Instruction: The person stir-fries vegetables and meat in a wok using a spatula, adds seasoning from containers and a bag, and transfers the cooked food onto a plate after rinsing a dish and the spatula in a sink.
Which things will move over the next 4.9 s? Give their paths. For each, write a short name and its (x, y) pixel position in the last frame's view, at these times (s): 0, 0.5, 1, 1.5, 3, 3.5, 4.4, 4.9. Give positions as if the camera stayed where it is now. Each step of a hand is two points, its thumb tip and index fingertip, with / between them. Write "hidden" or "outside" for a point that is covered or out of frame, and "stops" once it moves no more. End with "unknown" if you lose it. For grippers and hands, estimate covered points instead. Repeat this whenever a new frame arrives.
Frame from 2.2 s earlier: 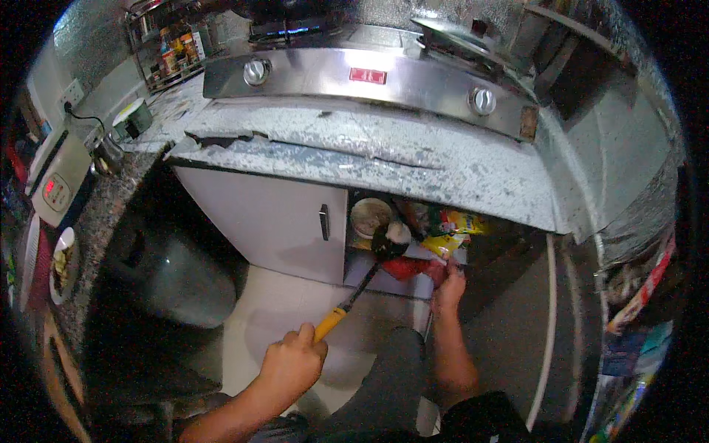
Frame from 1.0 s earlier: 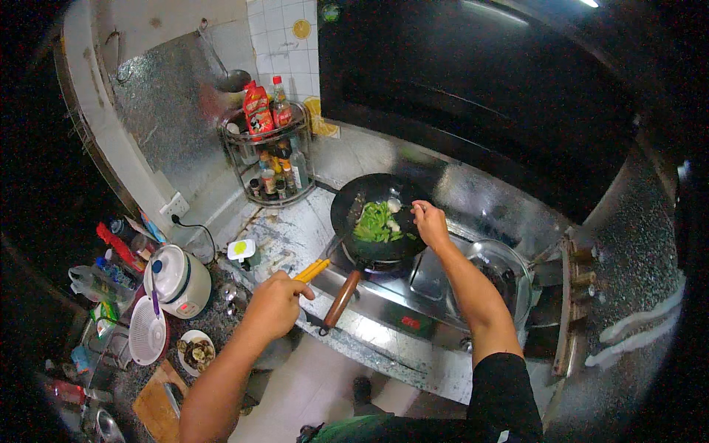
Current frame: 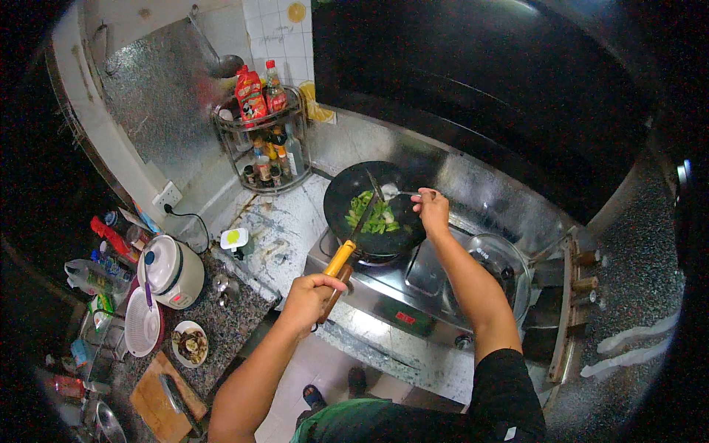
metal spatula with yellow handle: (358, 230) (353, 237) (340, 252) (340, 252) (340, 252) (371, 245) (389, 183) (424, 234)
long metal lard spoon: (409, 194) (433, 226) (415, 402) hidden hidden hidden hidden hidden
left hand: (332, 290)/(343, 288) (335, 278)/(341, 275) (259, 346)/(254, 328) (255, 428)/(258, 430) (280, 344)/(282, 345) (351, 283)/(348, 280) (360, 310)/(354, 310) (361, 306)/(357, 310)
right hand: (425, 191)/(420, 190) (462, 242)/(454, 237) (426, 427)/(426, 420) (408, 369)/(407, 367) (364, 361)/(372, 350) (376, 269)/(375, 258) (399, 172)/(406, 186) (439, 231)/(434, 235)

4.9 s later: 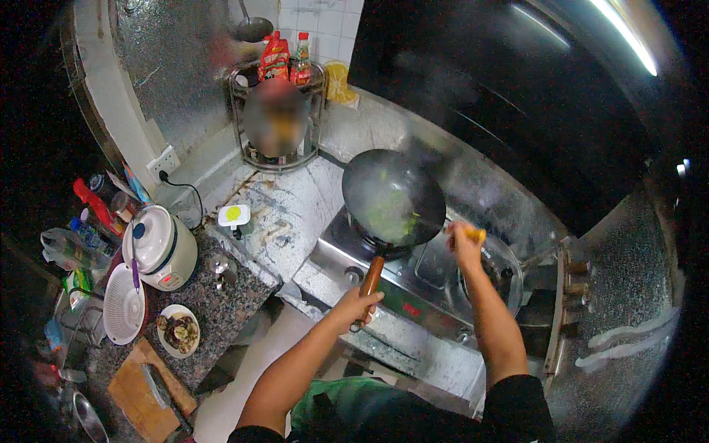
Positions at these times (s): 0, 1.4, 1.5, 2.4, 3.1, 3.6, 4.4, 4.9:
metal spatula with yellow handle: (439, 229) (417, 228) (428, 219) (419, 178) (431, 218) (448, 222) (413, 173) (431, 201)
left hand: (382, 295)/(375, 299) (379, 298)/(372, 295) (382, 300)/(378, 300) (389, 303)/(382, 306) (388, 299)/(382, 306) (357, 324)/(364, 328) (280, 405)/(281, 409) (280, 402)/(282, 407)
right hand: (457, 227)/(451, 231) (434, 229)/(434, 226) (451, 211)/(446, 214) (446, 164)/(441, 177) (464, 206)/(455, 212) (476, 197)/(472, 204) (425, 161)/(424, 170) (463, 168)/(461, 177)

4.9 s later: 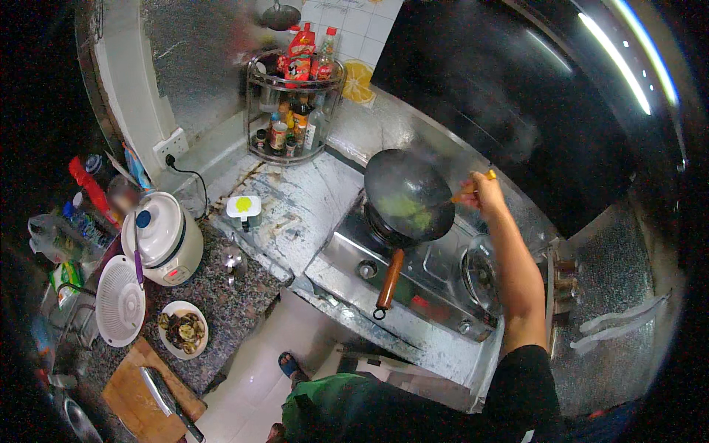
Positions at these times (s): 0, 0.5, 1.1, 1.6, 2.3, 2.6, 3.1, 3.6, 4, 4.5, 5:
metal spatula with yellow handle: (445, 202) (435, 182) (440, 234) (443, 236) (453, 196) (430, 179) (438, 236) (459, 236) (442, 207) (444, 186) (454, 232)
left hand: (283, 400)/(285, 405) (261, 403)/(264, 403) (245, 383)/(244, 382) (225, 386)/(223, 384) (206, 381)/(204, 377) (199, 379)/(197, 378) (191, 367)/(189, 367) (196, 362)/(193, 361) (189, 353)/(182, 349) (187, 363)/(176, 356) (186, 369)/(177, 363)
right hand: (479, 174)/(475, 181) (457, 163)/(454, 174) (470, 232)/(463, 239) (482, 224)/(475, 231) (468, 176)/(468, 186) (458, 164)/(454, 177) (476, 234)/(469, 239) (492, 220)/(485, 224) (472, 178)/(467, 186) (459, 169)/(456, 182) (482, 223)/(474, 230)

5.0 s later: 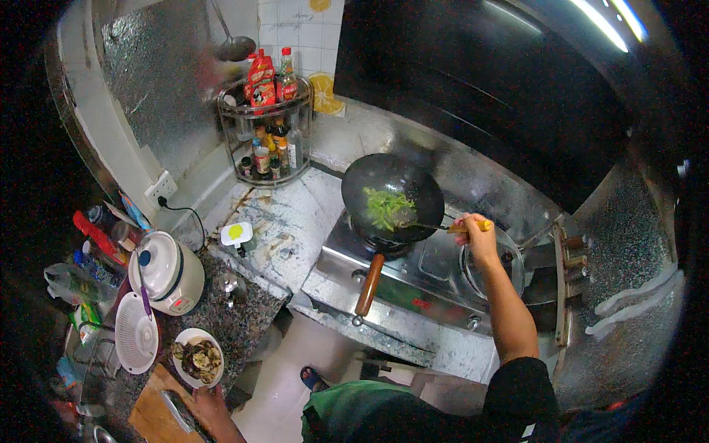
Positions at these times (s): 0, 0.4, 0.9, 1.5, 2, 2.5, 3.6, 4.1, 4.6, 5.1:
metal spatula with yellow handle: (438, 228) (434, 233) (435, 227) (463, 228) (472, 216) (471, 216) (415, 193) (428, 205) (410, 195) (434, 209)
shallow white bowl: (198, 358) (211, 344) (231, 296) (318, 218) (368, 192) (364, 181) (224, 365) (211, 367) (202, 364) (199, 364)
left hand: (202, 389)/(194, 384) (211, 379)/(200, 370) (217, 335)/(210, 321) (293, 235)/(282, 225) (365, 183)/(348, 173) (357, 179)/(345, 166) (223, 396)/(210, 391) (213, 397)/(205, 394) (210, 387)/(202, 383) (205, 390)/(198, 386)
right hand: (466, 214)/(459, 223) (455, 221)/(447, 229) (463, 218)/(456, 226) (495, 227)/(485, 232) (496, 213)/(488, 221) (493, 210)/(487, 220) (429, 195)/(428, 197) (462, 177)/(455, 185) (437, 198)/(432, 198) (459, 193)/(459, 199)

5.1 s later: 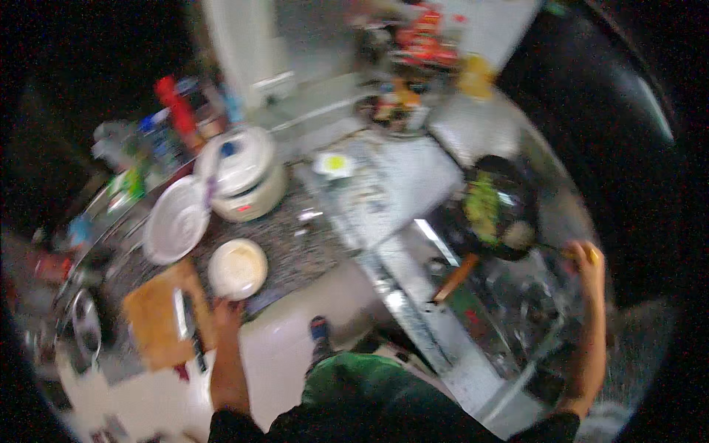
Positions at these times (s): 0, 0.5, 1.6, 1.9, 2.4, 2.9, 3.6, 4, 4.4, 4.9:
metal spatula with yellow handle: (551, 248) (555, 251) (507, 260) stops
seasoning box with white and green lid: (333, 168) (333, 168) (333, 168) (333, 168) (333, 168) (333, 168) (333, 168) (333, 168) (333, 168) (366, 188)
left hand: (227, 296)/(222, 288) (264, 314)/(257, 306) (53, 315)/(57, 290) (62, 391)/(62, 381) (171, 305)/(187, 286) (203, 280)/(210, 277) (320, 241)/(316, 238) (305, 289)/(308, 291) (272, 336)/(273, 334) (289, 333)/(290, 328)
right hand: (576, 248)/(570, 252) (586, 238)/(578, 244) (519, 271)/(517, 256) (540, 285)/(543, 270) (451, 331)/(453, 319) (375, 330)/(371, 323) (349, 397)/(351, 392) (355, 323)/(358, 324) (354, 195)/(356, 198) (366, 212)/(364, 219)

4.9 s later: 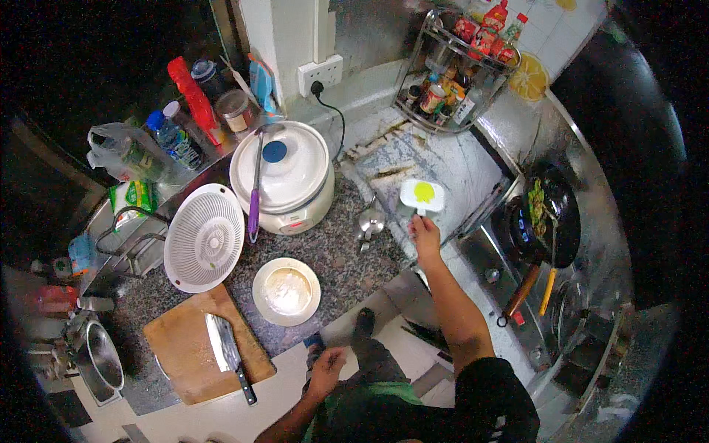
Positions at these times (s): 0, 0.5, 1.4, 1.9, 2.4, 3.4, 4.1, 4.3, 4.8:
seasoning box with white and green lid: (422, 197) (345, 278) (380, 335) (405, 366) (411, 377) (410, 347) (461, 286) stops
small metal seasoning spoon: hidden hidden (409, 348) (423, 372) (422, 367) (419, 345) (584, 234) (574, 219) (557, 226)
left hand: (344, 357)/(343, 351) (341, 299)/(346, 299) (350, 367)/(354, 350) (372, 399)/(372, 384) (381, 407)/(381, 392) (369, 382)/(375, 367) (430, 325)/(429, 315) (433, 329)/(433, 315) (430, 334)/(427, 319)
right hand: (414, 218)/(412, 225) (339, 314)/(346, 298) (442, 381)/(443, 373) (436, 380)/(437, 371) (431, 387)/(434, 380) (427, 371)/(431, 362) (586, 259)/(591, 259) (579, 233)/(581, 234) (571, 235)/(574, 236)

